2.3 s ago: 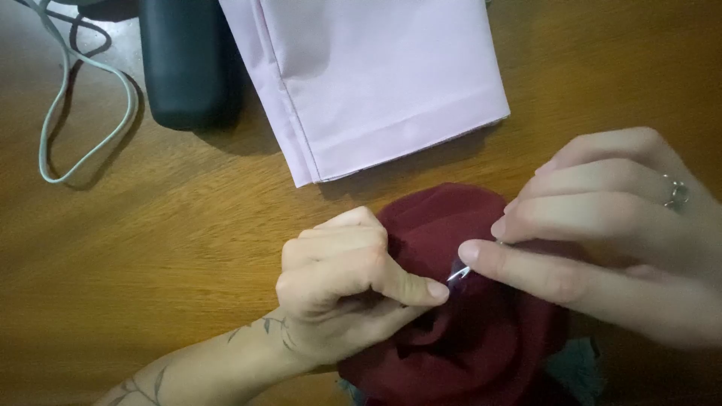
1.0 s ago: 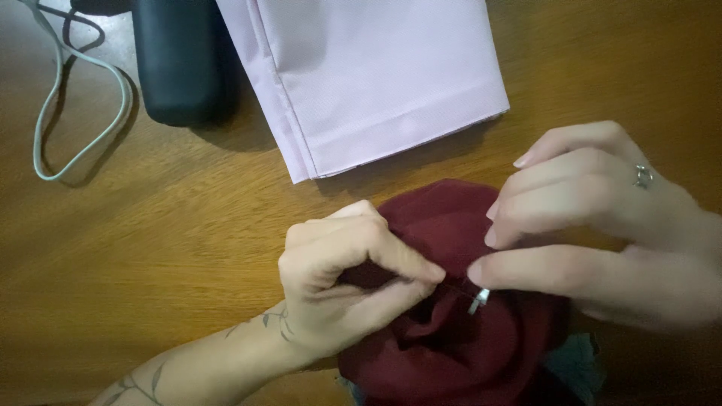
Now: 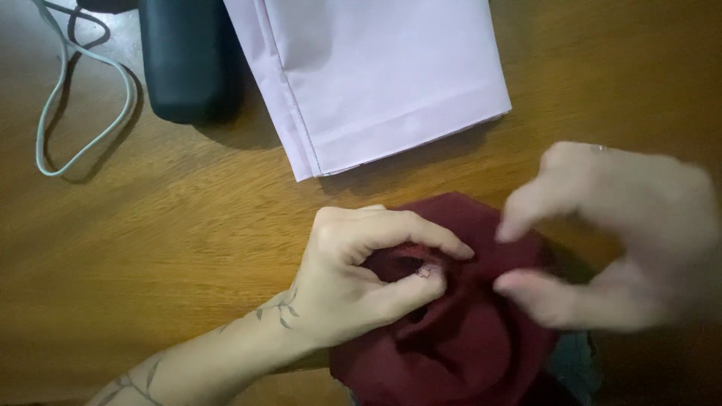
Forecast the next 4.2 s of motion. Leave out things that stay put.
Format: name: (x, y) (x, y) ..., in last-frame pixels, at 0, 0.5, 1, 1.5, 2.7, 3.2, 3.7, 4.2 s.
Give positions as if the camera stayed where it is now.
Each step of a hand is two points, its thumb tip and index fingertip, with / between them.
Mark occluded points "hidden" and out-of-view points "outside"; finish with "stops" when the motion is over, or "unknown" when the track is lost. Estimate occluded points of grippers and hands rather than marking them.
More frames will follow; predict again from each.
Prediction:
maroon fabric garment: (453, 307) (456, 312) (456, 316) (457, 319) (454, 306) (459, 315) (459, 296) (468, 316)
green-handled seam ripper: hidden hidden (537, 277) (576, 228) hidden hidden hidden hidden
left hand: (440, 266)/(462, 253) (450, 264)/(461, 247) (458, 263)/(469, 253) (465, 280)/(462, 235) (454, 243)/(445, 242) (452, 251)/(428, 274) (451, 239)/(448, 243) (456, 254)/(451, 241)
right hand: (500, 288)/(506, 238) (477, 260)/(473, 253) (463, 264)/(513, 271) (512, 235)/(505, 244) (470, 247)/(554, 257) (543, 100)/(589, 129) outside outside

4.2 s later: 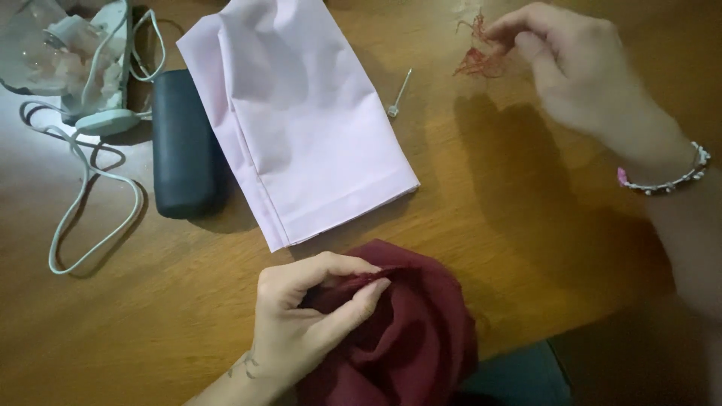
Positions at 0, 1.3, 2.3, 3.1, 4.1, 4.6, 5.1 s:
maroon fabric garment: (397, 329) (408, 329) (373, 300) (378, 302) (379, 308) (384, 314) (383, 319)
green-handled seam ripper: hidden (577, 37) (418, 296) (403, 282) (413, 282) (468, 295) (426, 186)
left hand: (384, 285)/(379, 276) (389, 296)/(389, 286) (343, 300)/(365, 320) (357, 291)/(365, 324) (357, 285)/(363, 323) (370, 285)/(368, 310) (371, 286)/(365, 302)
right hand: (518, 31)/(491, 31) (505, 43)/(504, 26) (422, 279)/(430, 283) (407, 277)/(389, 288) (436, 306)/(427, 308) (518, 323)/(503, 312) (444, 179)/(426, 166)

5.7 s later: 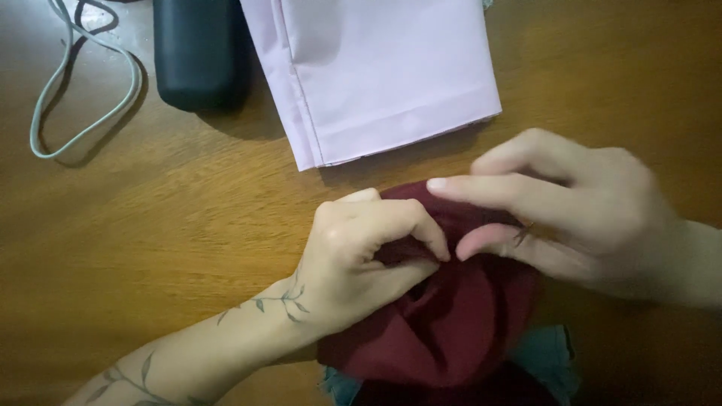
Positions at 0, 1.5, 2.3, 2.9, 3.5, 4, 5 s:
maroon fabric garment: (440, 295) (443, 295) (466, 336) (534, 366) (475, 249) (449, 179) (522, 239)
green-handled seam ripper: (523, 233) hidden (584, 215) (632, 135) outside (471, 270) (528, 176)
left hand: (440, 247)/(436, 258) (446, 233)/(437, 208) (476, 275)/(433, 280) (396, 326)/(360, 327) (236, 100)/(69, 115) (327, 141)/(251, 127) (372, 210)/(321, 129)
right hand: (464, 247)/(445, 188) (577, 92)/(585, 95) (494, 261)/(478, 247) outside outside (447, 251)/(403, 238) (461, 165)/(464, 133)

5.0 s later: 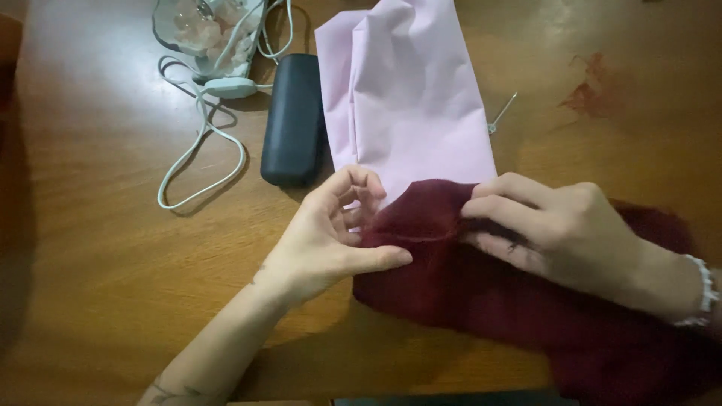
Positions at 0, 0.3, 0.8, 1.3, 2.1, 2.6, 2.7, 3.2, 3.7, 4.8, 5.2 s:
maroon fabric garment: (508, 288) (510, 275) (522, 288) (505, 305) (494, 307) stops
green-handled seam ripper: (513, 246) (550, 214) (586, 229) (544, 254) (547, 248) (533, 251) (531, 250) (483, 261) (488, 248) (471, 272) (481, 253)
left hand: (406, 259)/(376, 203) (413, 253)/(391, 223) (403, 241)/(374, 258) (449, 272)/(442, 260) (448, 255)/(446, 258) (448, 261)/(453, 262) (454, 273)/(456, 263) (461, 286)/(463, 278) (462, 285)/(462, 281) (462, 286)/(465, 285) (464, 287)/(463, 288)
right hand: (467, 235)/(469, 213) (488, 229)/(484, 211) (513, 230)/(506, 226) (482, 265)/(471, 254) (496, 248)/(498, 263) (487, 256)/(483, 262) (486, 255)/(482, 259) (496, 238)/(473, 240) (498, 246)/(469, 253) (492, 244)/(471, 269) (492, 244)/(468, 260)

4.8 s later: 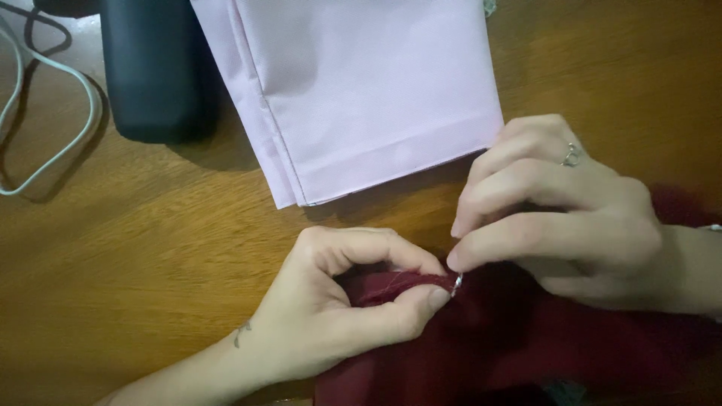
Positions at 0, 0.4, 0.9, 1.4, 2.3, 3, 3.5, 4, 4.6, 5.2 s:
maroon fabric garment: (502, 336) (503, 336) (501, 339) (503, 339) (503, 340) (503, 342) (506, 340) (507, 338) (514, 346) (516, 388)
green-handled seam ripper: (460, 274) (476, 243) (475, 246) (470, 247) (478, 248) (476, 249) (455, 279) (458, 282) (476, 262) (452, 262)
left hand: (446, 297)/(451, 291) (450, 297)/(448, 295) (447, 296)/(445, 295) (449, 297)/(451, 295) (450, 299)/(448, 296) (449, 303)/(446, 297) (450, 306)/(454, 292) (452, 303)/(452, 298) (449, 298)/(446, 286) (443, 304)/(420, 293)
right hand: (496, 231)/(460, 264) (496, 231)/(456, 253) (476, 240)/(450, 262) (471, 232)/(452, 262) (468, 222)/(454, 264) (474, 232)/(447, 273) (482, 235)/(452, 270) (458, 235)/(456, 281) (473, 233)/(472, 257) (475, 253)/(461, 258)

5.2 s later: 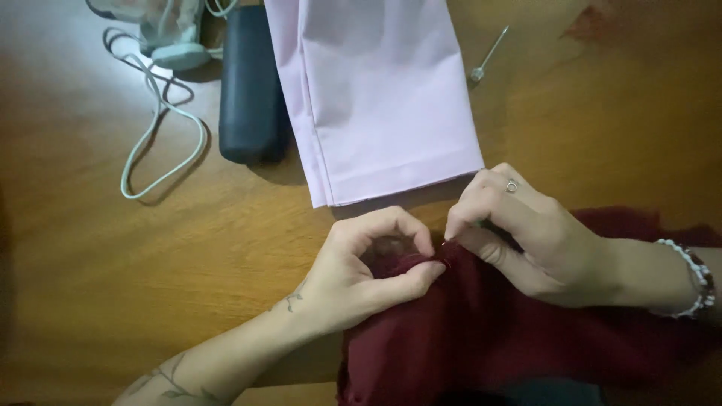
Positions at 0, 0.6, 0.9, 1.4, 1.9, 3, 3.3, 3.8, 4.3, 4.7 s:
maroon fabric garment: (491, 325) (489, 319) (496, 318) (472, 288) (484, 302) (470, 290) stops
green-handled seam ripper: (447, 241) (482, 239) (468, 243) (450, 242) (436, 237) (443, 202) (446, 200) (431, 230) (443, 200) (444, 200)
left hand: (439, 268)/(423, 259) (387, 211)/(408, 251) (437, 273)/(422, 253) (423, 256)/(357, 263) (429, 263)/(363, 268) (421, 254)/(363, 260) stops
right hand: (463, 235)/(454, 238) (493, 229)/(485, 229) (479, 235)/(471, 235) (466, 226)/(452, 230) (458, 217)/(436, 225) (437, 202)/(425, 220) (439, 199)/(428, 218) (450, 197)/(430, 224) (450, 196)/(429, 224) (444, 195)/(427, 225)

